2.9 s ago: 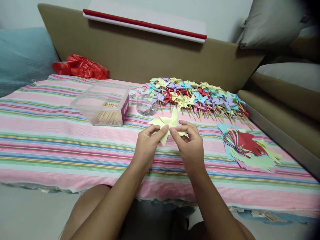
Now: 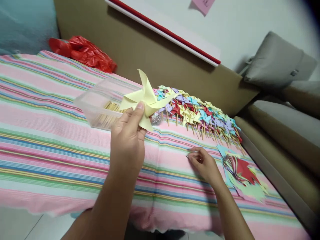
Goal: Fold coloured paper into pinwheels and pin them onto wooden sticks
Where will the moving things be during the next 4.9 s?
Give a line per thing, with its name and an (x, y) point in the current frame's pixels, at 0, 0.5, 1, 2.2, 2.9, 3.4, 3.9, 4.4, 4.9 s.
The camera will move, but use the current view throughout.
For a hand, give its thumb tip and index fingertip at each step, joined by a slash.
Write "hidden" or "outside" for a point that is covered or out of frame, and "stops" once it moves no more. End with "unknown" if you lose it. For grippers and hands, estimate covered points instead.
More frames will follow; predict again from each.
yellow paper pinwheel: (145, 104) (169, 117) (175, 122) (201, 146) (203, 151) (203, 151) (206, 152) (207, 155) (203, 158)
small metal pin: (187, 156) hidden hidden (202, 156) (202, 158) hidden hidden hidden hidden
left hand: (146, 102)/(146, 102) (171, 116)/(167, 119) (178, 121)/(173, 124) (205, 149)/(197, 154) (210, 154)/(203, 156) (210, 156)/(202, 158) (211, 161)/(205, 156) (207, 161)/(206, 156) (196, 159)/(201, 156)
right hand: (191, 156)/(192, 151) (193, 157)/(186, 153) (193, 159)/(189, 157) (205, 157)/(204, 157) (204, 159)/(205, 158) (205, 159)/(204, 158) (211, 158)/(214, 153) (210, 159)/(205, 152) (206, 160)/(203, 154)

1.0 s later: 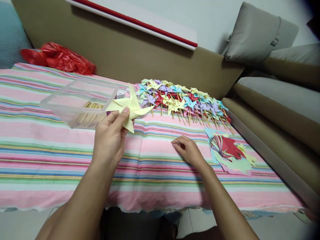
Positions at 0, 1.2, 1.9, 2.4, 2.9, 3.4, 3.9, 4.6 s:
yellow paper pinwheel: (130, 109) (162, 129) (166, 132) (166, 132) (169, 134) (170, 136) (169, 139) (168, 140)
left hand: (132, 108)/(129, 112) (164, 130)/(160, 137) (168, 134)/(166, 138) (169, 135)/(166, 139) (172, 140)/(170, 137) (169, 141)/(170, 137) (163, 142)/(168, 138) (162, 142)/(167, 138)
right hand: (174, 145)/(171, 143) (168, 138)/(167, 138) (169, 140)/(168, 139) (169, 140)/(168, 139) (172, 138)/(178, 134) (171, 139)/(170, 133) (169, 140)/(170, 136) (168, 140)/(170, 136)

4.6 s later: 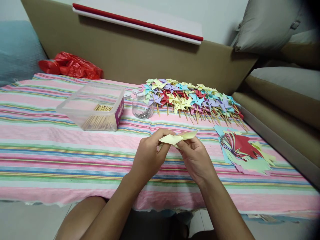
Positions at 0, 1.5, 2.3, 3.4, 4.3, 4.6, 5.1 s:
yellow paper pinwheel: (177, 139) (179, 143) (171, 135) (193, 124) (206, 145) (211, 144) (198, 150)
left hand: (170, 142)/(175, 137) (169, 141)/(177, 139) (161, 136)/(161, 129) unknown
right hand: (177, 139)/(178, 135) (182, 141)/(181, 139) (169, 135)/(167, 132) (194, 125)/(190, 125) (204, 142)/(204, 140) (210, 140)/(212, 139) (211, 143)/(214, 142)

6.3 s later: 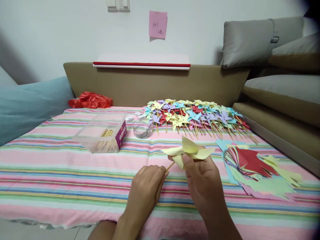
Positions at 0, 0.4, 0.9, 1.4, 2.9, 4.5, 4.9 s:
yellow paper pinwheel: (187, 153) (185, 150) (179, 152) (173, 105) hidden hidden hidden
left hand: (164, 173)/(166, 179) (168, 177)/(166, 185) (168, 180)/(167, 188) (175, 115)/(171, 122) (256, 163)/(256, 148) (256, 156)/(255, 156) (268, 167)/(261, 152)
right hand: (184, 153)/(186, 151) (185, 149)/(188, 147) (183, 149)/(181, 151) (204, 144)/(199, 148) (264, 140)/(254, 160) (229, 141)/(230, 159) (236, 140)/(237, 158)

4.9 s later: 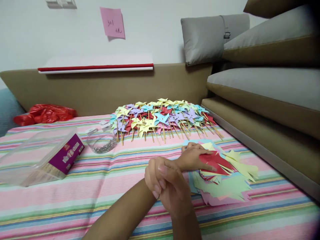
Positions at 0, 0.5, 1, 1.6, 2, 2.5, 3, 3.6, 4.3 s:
red pre-cut paper sheet: (215, 163) (215, 146) (145, 138) (133, 165) (128, 172) (122, 167) (124, 167) (126, 166) (127, 177)
left hand: (223, 173)/(219, 154) (214, 144)/(213, 146) (139, 141)/(143, 140) (113, 173)/(123, 165) (110, 175)/(118, 167) (107, 172)/(113, 168) (112, 175)/(116, 171) (113, 176)/(110, 178) (113, 180)/(115, 163)
right hand: (158, 166)/(165, 187) (165, 163)/(171, 184) (167, 147)/(172, 140) (127, 164)/(133, 160) (124, 169)/(133, 156) (115, 181)/(116, 181) (119, 174)/(122, 175) (116, 176)/(129, 162) (112, 182)/(118, 177)

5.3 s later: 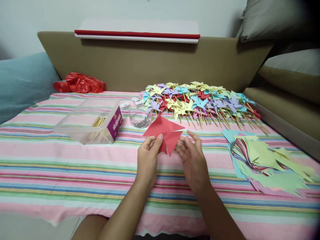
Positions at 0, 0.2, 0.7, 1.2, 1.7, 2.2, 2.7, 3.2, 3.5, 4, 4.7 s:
red pre-cut paper sheet: (164, 134) (159, 132) (168, 132) (171, 134) (172, 135) (171, 135) (179, 145) (182, 138) (175, 139) (161, 136) (171, 138)
left hand: (164, 135)/(163, 139) (159, 133)/(159, 138) (168, 138)/(164, 145) (172, 141)/(167, 147) (172, 141)/(167, 147) (171, 141)/(165, 149) (174, 147)/(168, 155) (181, 146)/(177, 144) (173, 141)/(172, 145) (160, 136)/(158, 140) (170, 141)/(168, 148)
right hand: (185, 136)/(186, 130) (170, 149)/(172, 134) (173, 142)/(173, 144) (173, 141)/(176, 143) (171, 143)/(176, 145) (172, 142)/(186, 141) (178, 147)/(174, 146) (181, 138)/(178, 139) (174, 142)/(172, 140) (167, 151)/(166, 147) (174, 142)/(176, 145)

